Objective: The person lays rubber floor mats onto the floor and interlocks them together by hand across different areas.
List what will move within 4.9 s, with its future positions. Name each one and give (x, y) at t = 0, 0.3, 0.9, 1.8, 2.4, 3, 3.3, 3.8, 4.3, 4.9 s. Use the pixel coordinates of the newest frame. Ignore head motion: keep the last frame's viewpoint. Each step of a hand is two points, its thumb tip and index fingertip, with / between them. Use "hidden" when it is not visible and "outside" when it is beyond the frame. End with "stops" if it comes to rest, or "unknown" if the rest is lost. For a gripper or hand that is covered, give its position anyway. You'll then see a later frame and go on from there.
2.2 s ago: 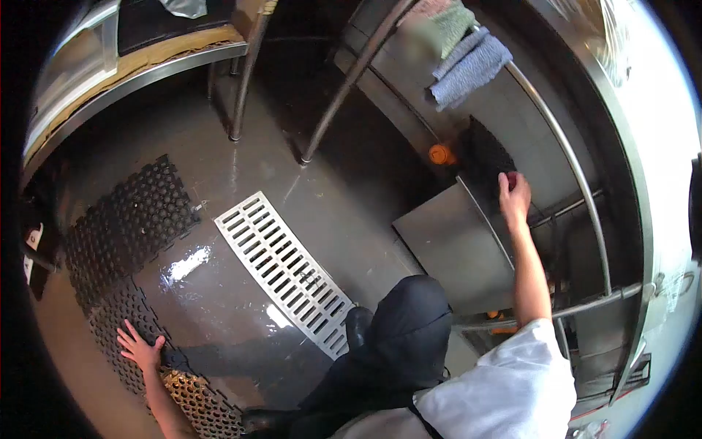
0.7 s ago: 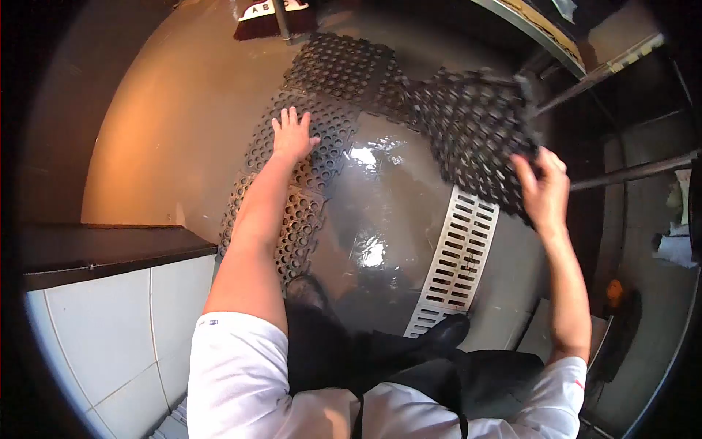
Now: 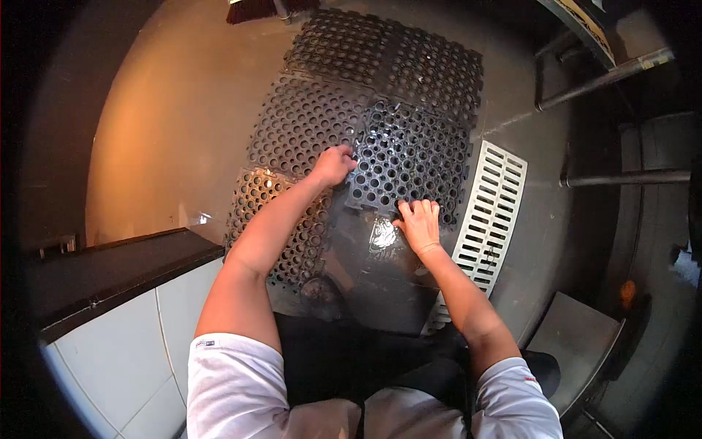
black perforated rubber mat tile: (410, 160) (409, 158) (411, 159) (404, 161) (407, 172) (419, 175) (410, 165) (411, 163) (410, 165) (405, 166)
left hand: (353, 164)/(349, 152) (356, 159)/(352, 145) (358, 156)/(357, 140) (357, 150)/(358, 139) (361, 154)/(354, 150) (364, 161)/(357, 153) (357, 156)/(351, 141) (358, 161)/(353, 138) (399, 138)/(392, 110) (422, 128)/(415, 100)
right hand: (395, 221)/(402, 208) (395, 219)/(399, 205) (410, 208)/(415, 188) (451, 170)/(468, 166) (457, 172)/(469, 175) (479, 169)/(475, 172) (469, 158)/(467, 165) (457, 161)/(464, 164) (448, 164)/(468, 157) (424, 130)/(444, 116)

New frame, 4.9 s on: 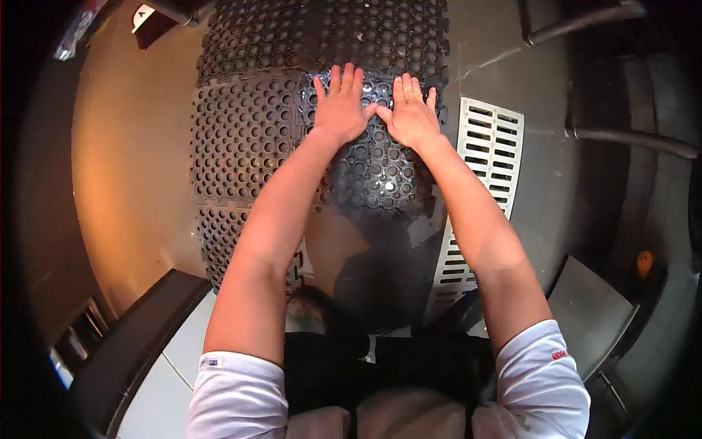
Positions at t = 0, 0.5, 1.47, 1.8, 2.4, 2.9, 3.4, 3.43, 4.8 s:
black perforated rubber mat tile: hidden hidden (647, 320) (647, 304) (633, 355) (547, 138) (309, 63) (304, 62) outside
left hand: (373, 102)/(357, 68) (378, 104)/(357, 69) (336, 136)/(320, 100) (335, 138)/(307, 98) (333, 141)/(306, 80) (283, 179)/(254, 132) (246, 188)/(213, 161) (249, 185)/(214, 159) unknown
right hand: (375, 107)/(401, 78) (393, 107)/(429, 80) (640, 322)/(640, 329) (641, 318)/(647, 320) (616, 387)/(617, 394) (575, 235)/(589, 223) (343, 122)/(363, 123) (343, 117)/(364, 120) (322, 148)/(343, 145)

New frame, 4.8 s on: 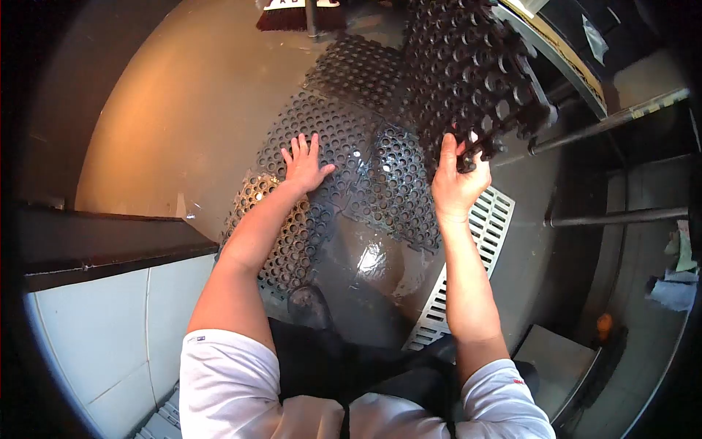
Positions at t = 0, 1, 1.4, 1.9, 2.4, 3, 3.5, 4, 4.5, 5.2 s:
black perforated rubber mat tile: (466, 82) (399, 225) (383, 256) (369, 277) (363, 275) (367, 280) (363, 279) (371, 283) (373, 282) (377, 280)
right hand: (446, 139)/(454, 142) (380, 277)/(389, 265) (372, 304)/(373, 299) (360, 324)/(360, 321) (337, 332)/(349, 322) (354, 329)/(357, 327) (385, 266)/(410, 245) (383, 264)/(410, 240) (385, 265)/(413, 243) (423, 260)/(445, 238)

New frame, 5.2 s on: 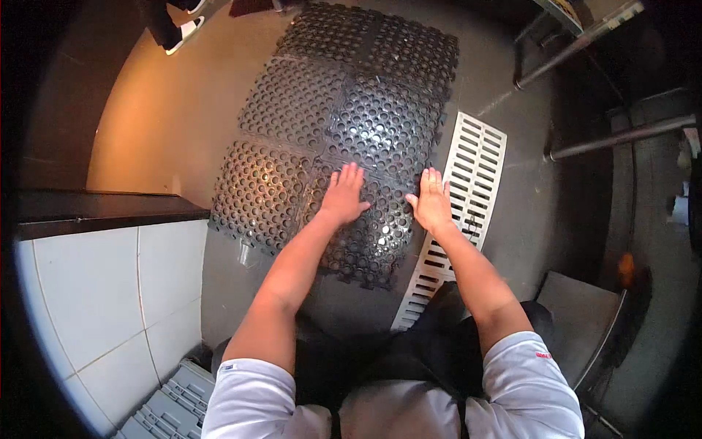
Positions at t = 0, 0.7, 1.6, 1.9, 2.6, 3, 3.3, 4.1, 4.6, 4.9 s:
black perforated rubber mat tile: hidden hidden hidden hidden (638, 314) (632, 313) (631, 319) (460, 241) (433, 257) (437, 253)
left hand: (369, 204)/(360, 170) (350, 216)/(351, 179) (287, 250)/(257, 209) (278, 251)/(257, 211) (280, 185)/(265, 169) (301, 182)/(280, 161) (343, 197)/(300, 162) stops
right hand: (407, 195)/(428, 170) (393, 213)/(413, 187) (406, 203)/(427, 206) (401, 205)/(417, 200) (630, 328)/(637, 340) (625, 320)/(635, 332) (617, 338)/(621, 332) (475, 312)/(488, 287) (457, 300)/(462, 292) (445, 290)/(457, 279)

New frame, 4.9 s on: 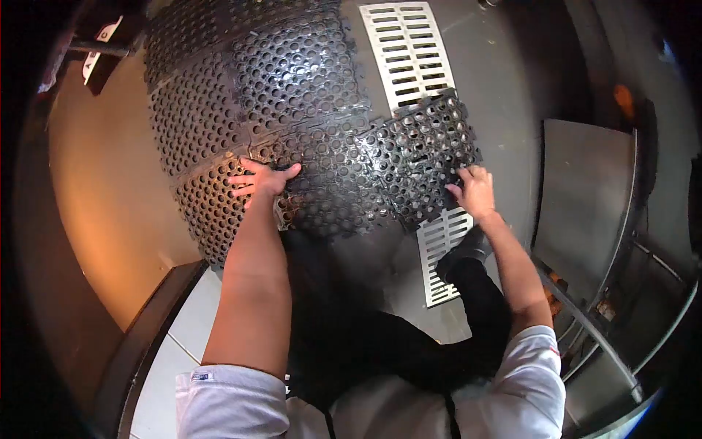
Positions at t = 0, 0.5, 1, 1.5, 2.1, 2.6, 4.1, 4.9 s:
black perforated rubber mat tile: (420, 159) (423, 159) (433, 154) (432, 155) (434, 154) (430, 153) (437, 150) (437, 150)
right hand: (449, 192)/(455, 174) (409, 182)/(423, 164) (419, 167)/(435, 150) (415, 166)/(432, 153) (415, 165)/(433, 150) (360, 183)/(383, 141) (495, 135)/(520, 125) (650, 165)/(657, 172)

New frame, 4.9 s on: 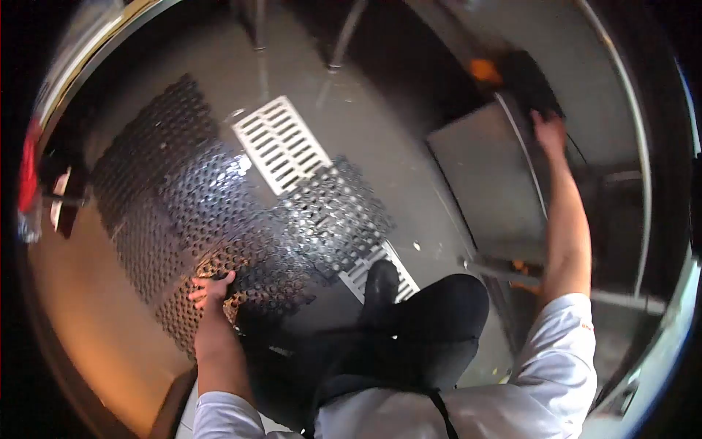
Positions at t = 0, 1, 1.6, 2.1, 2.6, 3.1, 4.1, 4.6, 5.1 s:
black perforated rubber mat tile: (532, 93) (529, 86) (528, 91) (471, 56) (240, 83) (253, 133) (271, 134) (266, 141) (267, 140)
right hand: (534, 110)/(549, 110) (521, 104)/(542, 102) (548, 97)/(545, 98) (558, 58)/(552, 32) (275, 52)/(271, 42) (279, 163)/(276, 162) (266, 146)/(272, 128) (264, 155)/(269, 134) (264, 155)/(271, 132)

